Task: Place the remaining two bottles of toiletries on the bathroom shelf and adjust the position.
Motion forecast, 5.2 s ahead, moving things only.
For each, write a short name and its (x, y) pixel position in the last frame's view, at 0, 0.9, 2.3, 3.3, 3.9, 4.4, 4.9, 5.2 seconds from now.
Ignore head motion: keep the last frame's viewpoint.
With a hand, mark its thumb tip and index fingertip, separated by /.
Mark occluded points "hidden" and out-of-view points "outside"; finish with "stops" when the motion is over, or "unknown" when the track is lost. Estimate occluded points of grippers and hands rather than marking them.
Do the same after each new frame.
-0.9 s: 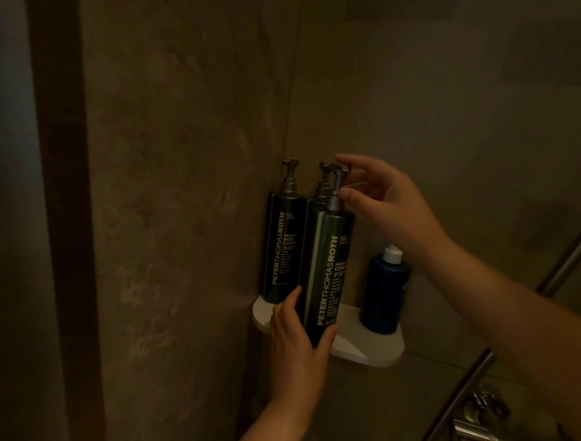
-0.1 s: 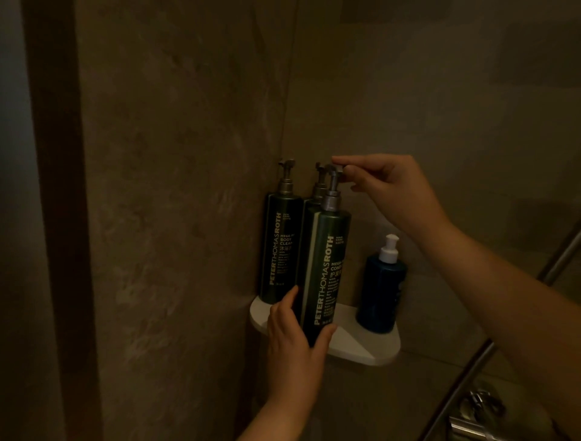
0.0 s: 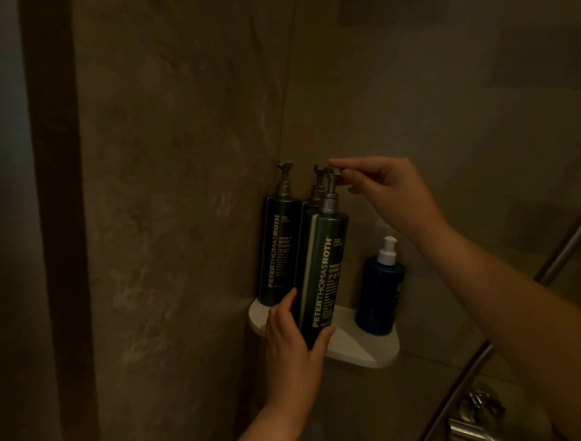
dark green conditioner pump bottle: (321, 264) (321, 264) (350, 257) (353, 249) (355, 249) (355, 250) (359, 251) (360, 251)
left hand: (336, 330)/(295, 285) (331, 331)/(294, 288) (341, 329)/(341, 292) (359, 329)/(344, 283) (372, 338)/(347, 283) (367, 333)/(345, 284) (371, 333)/(355, 288) (387, 335)/(369, 290)
right hand: (343, 173)/(330, 156) (342, 205)/(352, 163) (349, 249)/(367, 209) (347, 246)/(363, 209) (345, 248)/(363, 208) (343, 248)/(362, 211) (394, 237)/(384, 226) (399, 249)/(380, 232)

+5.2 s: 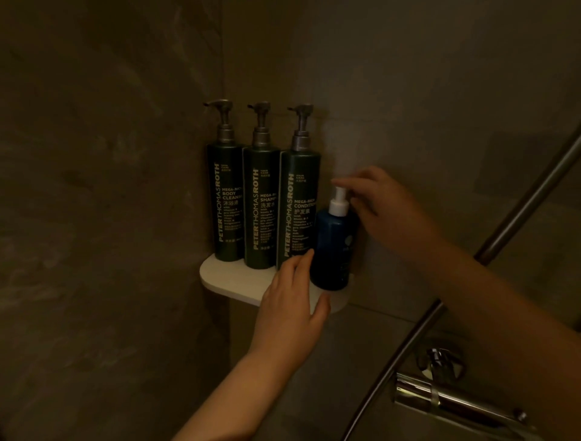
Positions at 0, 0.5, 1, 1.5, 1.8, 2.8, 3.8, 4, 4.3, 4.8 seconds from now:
blue bottle with white pump: (334, 244) (338, 249) (333, 256) (323, 258) (323, 258) (322, 258) (323, 257) (324, 256) (338, 250) (338, 244)
left hand: (330, 289)/(313, 242) (348, 286)/(317, 234) (357, 291)/(304, 231) (338, 291)/(307, 238) (339, 291)/(305, 234) (339, 291)/(303, 233) (335, 299)/(305, 244) (325, 299)/(310, 249) (327, 297)/(329, 255) (332, 299)/(332, 258)
right hand: (352, 197)/(332, 179) (347, 191)/(334, 182) (339, 194)/(327, 186) (354, 198)/(341, 192) (364, 194)/(350, 200) (346, 212)/(325, 191) (324, 262)/(333, 229) (324, 266)/(333, 229) (336, 259)/(347, 224) (340, 252)/(348, 219)

